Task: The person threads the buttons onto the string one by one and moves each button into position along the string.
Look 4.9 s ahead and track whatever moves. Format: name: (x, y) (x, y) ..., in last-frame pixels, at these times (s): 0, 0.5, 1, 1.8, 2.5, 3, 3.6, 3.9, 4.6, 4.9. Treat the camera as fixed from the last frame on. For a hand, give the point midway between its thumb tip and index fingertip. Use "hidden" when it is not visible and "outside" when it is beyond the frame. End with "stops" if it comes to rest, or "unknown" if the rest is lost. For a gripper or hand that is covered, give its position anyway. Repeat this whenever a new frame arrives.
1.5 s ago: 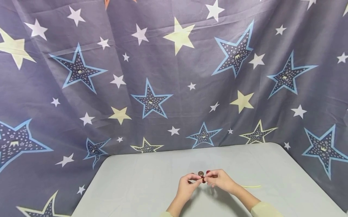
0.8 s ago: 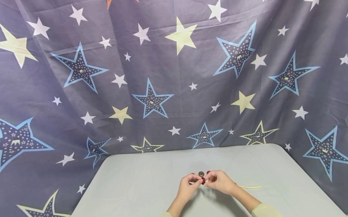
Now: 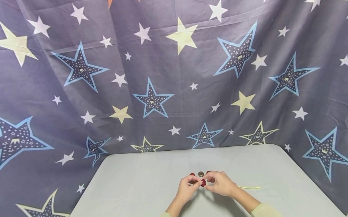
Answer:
dark red button: (203, 183) (205, 184) (208, 184) (212, 184) (216, 185) (217, 184) (221, 185) (222, 184) (226, 185) (227, 186)
yellow string: (242, 187) (243, 187) (244, 188) (206, 183) (207, 185) (209, 185) (211, 185) (212, 185) (215, 186) (216, 186)
left hand: (198, 181) (196, 181) (195, 181) (193, 182) (191, 184) (190, 185) (190, 185) (189, 186) stops
right hand: (200, 183) (202, 184) (205, 184) (209, 184) (212, 184) (214, 184) (217, 184) (219, 184) (223, 185) (224, 185)

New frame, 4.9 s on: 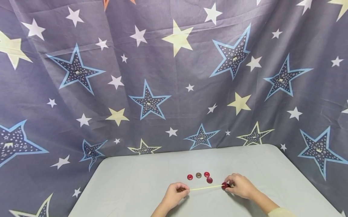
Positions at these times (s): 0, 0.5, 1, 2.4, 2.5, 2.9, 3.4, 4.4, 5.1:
yellow string: (213, 187) (213, 188) (212, 188) (208, 191) (208, 191) (236, 187) stops
left hand: (186, 189) (186, 191) (186, 191) (193, 185) (193, 185) (194, 184) (194, 184) (187, 181) (188, 177)
right hand: (221, 186) (220, 186) (220, 186) (200, 183) (199, 184) (197, 185) (196, 185) (199, 182) (200, 183)

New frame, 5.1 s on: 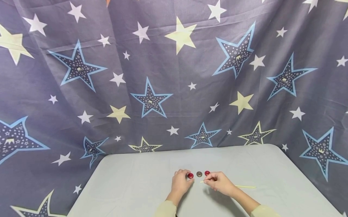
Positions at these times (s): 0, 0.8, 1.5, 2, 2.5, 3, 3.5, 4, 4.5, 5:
right hand: (201, 182) (201, 181) (201, 180) (201, 180) (201, 179) (200, 178) (200, 177) (198, 177) stops

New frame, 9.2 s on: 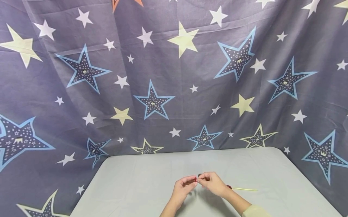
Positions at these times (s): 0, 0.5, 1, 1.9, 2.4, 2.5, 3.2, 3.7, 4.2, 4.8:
bright red button: (195, 180) (195, 180) (196, 181) (196, 181) (196, 181) (196, 182) (197, 184) (197, 184) (200, 184) (202, 185)
right hand: (194, 180) (193, 180) (194, 179) (193, 182) (191, 180) (191, 182) (193, 184) (194, 184) (196, 185) (199, 185)

